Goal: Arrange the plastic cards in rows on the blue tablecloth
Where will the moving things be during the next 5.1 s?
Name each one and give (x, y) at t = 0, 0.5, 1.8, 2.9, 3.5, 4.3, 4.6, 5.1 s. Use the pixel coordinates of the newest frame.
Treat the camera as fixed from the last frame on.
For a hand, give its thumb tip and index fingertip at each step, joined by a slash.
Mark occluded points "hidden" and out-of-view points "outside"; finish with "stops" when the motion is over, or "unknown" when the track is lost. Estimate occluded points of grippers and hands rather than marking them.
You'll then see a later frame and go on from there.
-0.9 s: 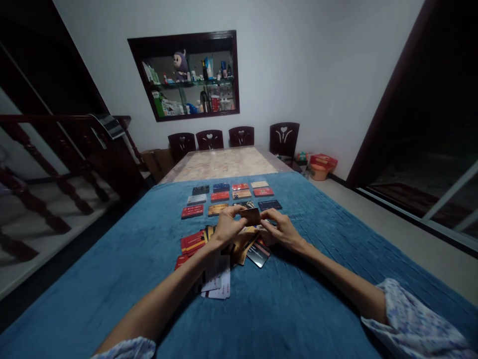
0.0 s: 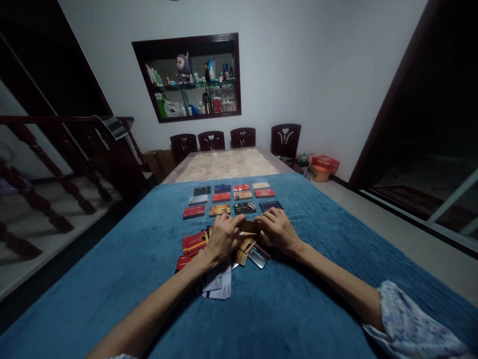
shiny gold card: (249, 226) (247, 228) (244, 221) (220, 205) (218, 208) stops
left hand: (233, 231)/(245, 220) (232, 232)/(240, 224) (234, 231)/(241, 215) (211, 216)/(219, 206) (210, 217)/(216, 211) stops
right hand: (258, 223)/(254, 223) (259, 228)/(251, 222) (255, 225)/(249, 210) (231, 214)/(229, 203) (229, 215)/(229, 210) stops

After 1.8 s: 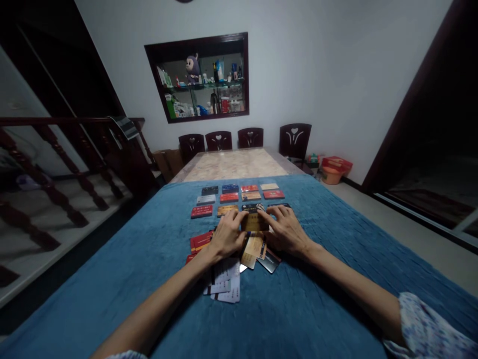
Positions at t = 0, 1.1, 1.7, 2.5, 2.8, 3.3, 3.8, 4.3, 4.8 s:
shiny gold card: (255, 222) (229, 206) stops
left hand: (242, 232)/(249, 216) (219, 216)/(227, 206) (218, 217)/(224, 211) (217, 217)/(222, 214) (217, 218)/(222, 214) (218, 218)/(223, 213) (217, 218)/(222, 215) (219, 215)/(223, 210) (225, 213)/(229, 216)
right hand: (264, 227)/(258, 211) (239, 214)/(237, 204) (236, 215)/(237, 210) (235, 217)/(235, 212) (236, 217)/(236, 211) (235, 217)/(237, 212) (236, 217)/(236, 212) (236, 206)/(235, 205) (242, 198)/(242, 202)

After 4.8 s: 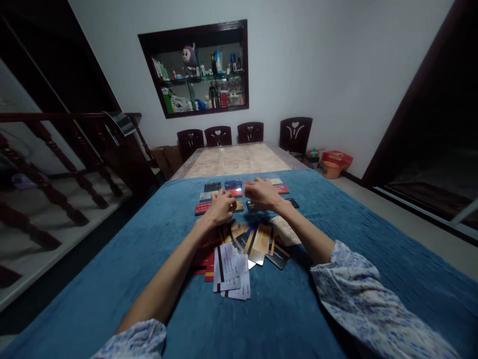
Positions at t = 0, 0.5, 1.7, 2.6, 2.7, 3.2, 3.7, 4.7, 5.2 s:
cream printed card: (286, 233) (286, 233) (295, 234) (293, 227) (293, 227) (291, 221) stops
left hand: (230, 210)/(234, 212) (247, 213)/(249, 217) (293, 247)/(282, 243) (286, 228)/(282, 238) (285, 226)/(283, 235) (280, 225)/(287, 214) (278, 225)/(285, 215) (277, 226)/(285, 209) (279, 225)/(283, 210)
right hand: (247, 193)/(247, 197) (276, 208)/(277, 212) (301, 242)/(294, 230) (303, 227)/(298, 231) (303, 225)/(299, 230) (305, 219)/(296, 215) (302, 223)/(293, 213) (299, 223)/(294, 205) (298, 224)/(292, 208)

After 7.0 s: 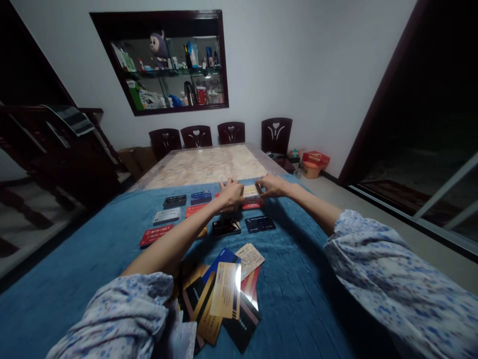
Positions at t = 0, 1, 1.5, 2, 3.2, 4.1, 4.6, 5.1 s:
left hand: (242, 198)/(242, 197) (239, 199)/(240, 198) (240, 200)/(243, 196) (240, 198)/(242, 193) (223, 219)/(228, 221) (222, 283)/(227, 283) (224, 290)/(224, 295) (230, 304)/(226, 297)
right hand: (262, 196)/(260, 193) (259, 197)/(254, 194) (258, 196)/(255, 196) (262, 195)/(253, 187) (256, 218)/(253, 222) (243, 281)/(221, 278) (247, 279)/(226, 272) (247, 283)/(235, 278)

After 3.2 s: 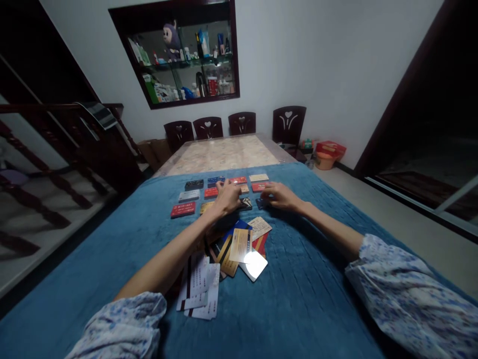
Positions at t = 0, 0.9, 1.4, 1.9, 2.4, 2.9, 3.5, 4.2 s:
tan card with dark patterned stripe: (240, 244) (244, 251) (243, 244) (246, 243) (246, 239) (245, 233) (245, 229) (242, 227)
left hand: (236, 197)/(241, 199) (237, 241)/(241, 243) (239, 246)/(238, 251) (244, 255)/(240, 252) (240, 249)/(240, 254) (229, 236)/(240, 230) (226, 238)/(239, 224) (225, 236)/(236, 217)
right hand: (265, 198)/(263, 201) (253, 241)/(236, 238) (257, 241)/(240, 235) (257, 242)/(247, 239) (255, 239)/(247, 235) (258, 228)/(248, 224) (256, 232)/(247, 222) (255, 232)/(244, 215)

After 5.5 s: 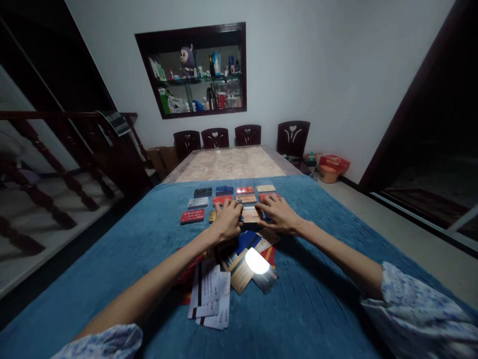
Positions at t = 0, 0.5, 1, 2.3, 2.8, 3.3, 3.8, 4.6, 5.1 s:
tan card with dark patterned stripe: (250, 213) (249, 202) (248, 196) (246, 197) stops
left hand: (238, 225)/(244, 212) (239, 211)/(242, 202) (239, 204)/(241, 199) (237, 206)/(240, 202) (237, 203)/(238, 201) (236, 213)/(239, 210) (232, 239)/(242, 238) (241, 245)/(243, 248) (239, 234)/(246, 236)
right hand: (259, 222)/(255, 208) (257, 209)/(255, 202) (256, 201)/(254, 197) (253, 203)/(252, 202) (252, 200)/(251, 196) (253, 201)/(250, 203) (260, 234)/(244, 233) (261, 242)/(253, 236) (257, 229)/(252, 230)

